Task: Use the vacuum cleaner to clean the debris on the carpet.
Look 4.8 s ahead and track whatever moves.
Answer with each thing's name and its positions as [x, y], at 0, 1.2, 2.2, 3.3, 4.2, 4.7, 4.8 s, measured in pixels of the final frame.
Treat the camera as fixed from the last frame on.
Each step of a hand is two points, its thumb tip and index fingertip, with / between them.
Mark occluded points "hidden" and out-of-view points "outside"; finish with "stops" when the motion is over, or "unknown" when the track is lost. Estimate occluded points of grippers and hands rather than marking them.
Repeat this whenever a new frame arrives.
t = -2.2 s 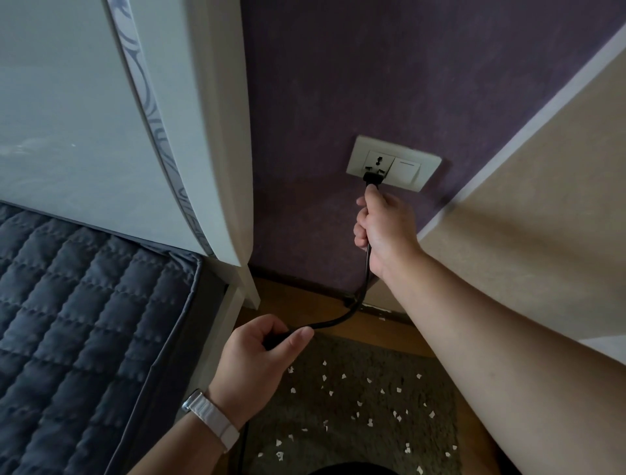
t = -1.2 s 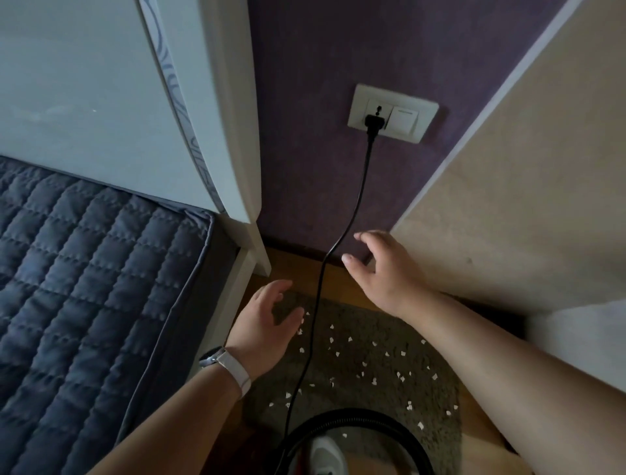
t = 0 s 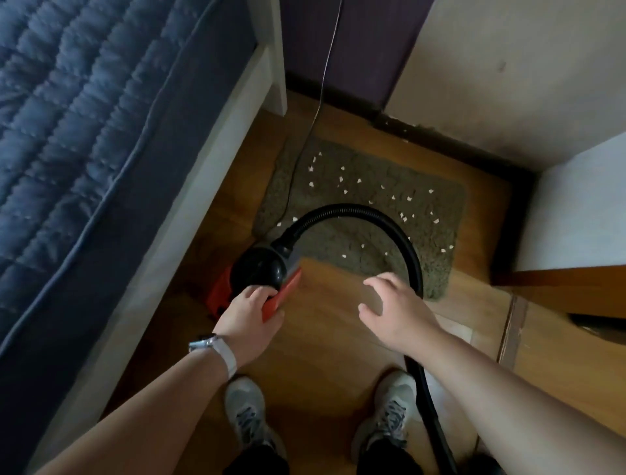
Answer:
black power cord with plug: [318, 110] [318, 110] [234, 217] [203, 218] [241, 207] stops
red and black vacuum cleaner body: [252, 279] [247, 318] [202, 330] [224, 320] [207, 320] stops
left hand: [281, 306]/[276, 285] [221, 308]/[218, 281] [182, 331]/[178, 305] [139, 315]/[144, 321] [191, 329]/[173, 305] [195, 327]/[174, 298] [196, 327]/[175, 298]
right hand: [357, 298]/[361, 276] [241, 300]/[241, 279] [207, 317]/[213, 299] [221, 301]/[228, 284] [200, 315]/[206, 296] stops

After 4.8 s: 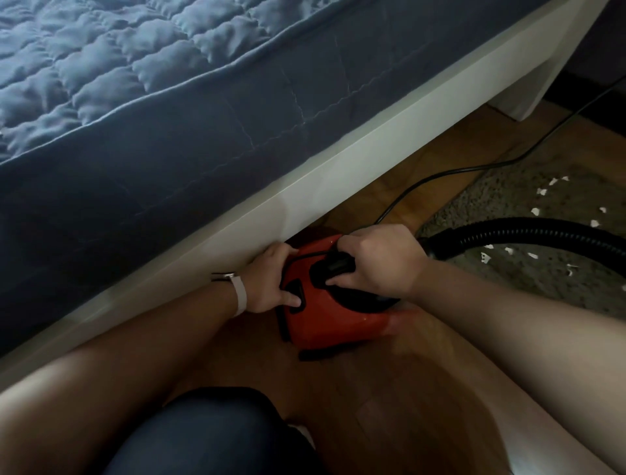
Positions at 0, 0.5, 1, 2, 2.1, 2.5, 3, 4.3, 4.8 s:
black vacuum hose with floor nozzle: [538, 231] [538, 231] [538, 231] outside outside outside outside outside outside
red and black vacuum cleaner body: [337, 297] [389, 319] hidden hidden hidden hidden hidden hidden hidden
left hand: [302, 302]/[298, 252] [458, 283]/[470, 237] outside outside outside outside outside outside outside
right hand: [326, 281]/[346, 260] [476, 297]/[475, 258] outside outside outside outside outside outside outside

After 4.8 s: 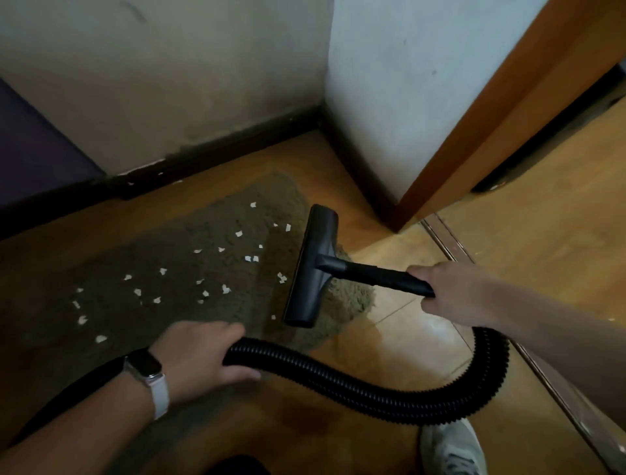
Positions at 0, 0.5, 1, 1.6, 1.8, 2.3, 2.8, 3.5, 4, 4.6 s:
black vacuum hose with floor nozzle: [401, 405] [326, 384] [326, 330] [280, 355] [291, 351] [290, 353] [283, 339] [246, 358] [212, 383] [184, 461]
left hand: [258, 380]/[249, 349] [204, 355]/[197, 284] [226, 360]/[194, 283] [132, 305]/[110, 316] [119, 305]/[121, 311] [117, 306]/[134, 302] [120, 317]/[138, 312] [149, 459]/[141, 441] outside outside
right hand: [424, 299]/[410, 279] [302, 254]/[323, 252] [284, 225]/[298, 230] [232, 242]/[241, 246] [216, 249]/[224, 250] [230, 270]/[230, 260] [228, 269]/[235, 257] [194, 305]/[198, 292] [158, 312]/[166, 298] [130, 398]/[134, 378]

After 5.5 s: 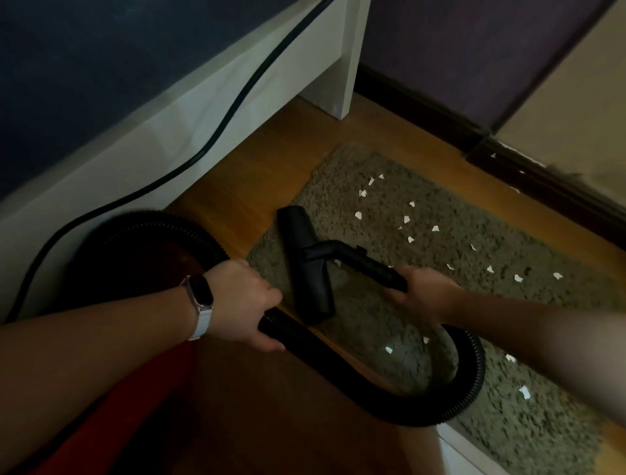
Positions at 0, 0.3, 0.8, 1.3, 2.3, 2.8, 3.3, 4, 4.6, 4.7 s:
black vacuum hose with floor nozzle: [381, 402] [386, 403] [417, 406] [433, 390] [410, 394] [417, 388] [427, 387] [426, 384] [427, 356] [424, 347]
left hand: [287, 345]/[268, 308] [289, 346]/[266, 311] [305, 318]/[284, 285] [319, 307]/[298, 274] [315, 313]/[289, 288] [315, 299]/[297, 275] [318, 301]/[299, 276] [323, 302]/[300, 278] [330, 285]/[307, 257] [332, 281]/[307, 253]
right hand: [386, 287]/[391, 279] [374, 289]/[376, 277] [415, 291]/[415, 283] [440, 280]/[444, 276] [404, 292]/[410, 282] [434, 296]/[440, 285] [438, 282]/[435, 253] [445, 272]/[444, 248] [480, 257]/[482, 238] [470, 244]/[472, 227]

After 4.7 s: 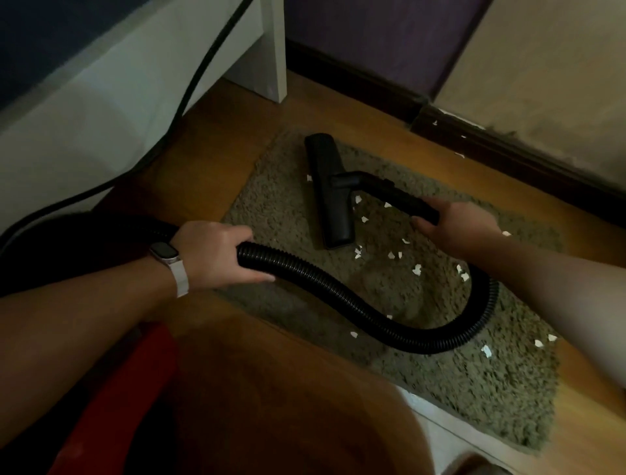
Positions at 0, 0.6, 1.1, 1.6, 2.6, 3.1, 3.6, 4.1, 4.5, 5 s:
black vacuum hose with floor nozzle: [381, 328] [373, 298] [388, 311] [379, 301] [377, 307] [394, 320] [406, 328] [427, 336] [430, 333] [443, 358]
left hand: [274, 278]/[249, 251] [281, 263]/[247, 242] [282, 268]/[250, 244] [277, 271]/[249, 248] [275, 278]/[249, 253] [280, 277]/[253, 253] [297, 279]/[268, 252] [323, 278]/[287, 257] [330, 279]/[288, 258] [335, 301]/[285, 284]
right hand: [417, 217]/[418, 199] [387, 186]/[390, 175] [420, 203]/[424, 197] [396, 191]/[401, 177] [395, 190]/[399, 180] [424, 208]/[425, 199] [430, 219]/[430, 207] [464, 230]/[460, 220] [454, 233]/[447, 216] [445, 252]/[436, 232]

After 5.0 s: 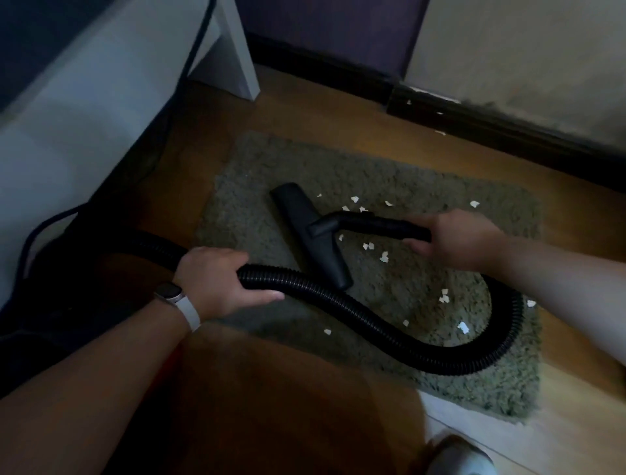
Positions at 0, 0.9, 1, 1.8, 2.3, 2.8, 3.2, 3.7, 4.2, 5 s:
black vacuum hose with floor nozzle: [396, 343] [401, 343] [399, 339] [399, 340] [405, 334] [393, 345] [406, 337] [397, 342] [392, 328] [404, 334]
left hand: [280, 293]/[241, 280] [291, 297]/[251, 284] [291, 299]/[251, 285] [291, 306]/[254, 288] [292, 300]/[252, 288] [291, 308]/[254, 291] [293, 304]/[254, 291] [295, 307]/[257, 291] [292, 308]/[253, 297] [293, 303]/[256, 291]
right hand: [406, 237]/[400, 217] [414, 240]/[411, 219] [422, 235]/[419, 216] [420, 228]/[416, 214] [445, 226]/[440, 210] [408, 241]/[405, 220] [443, 232]/[439, 214] [419, 232]/[415, 214] [401, 200]/[402, 186] [423, 207]/[425, 195]

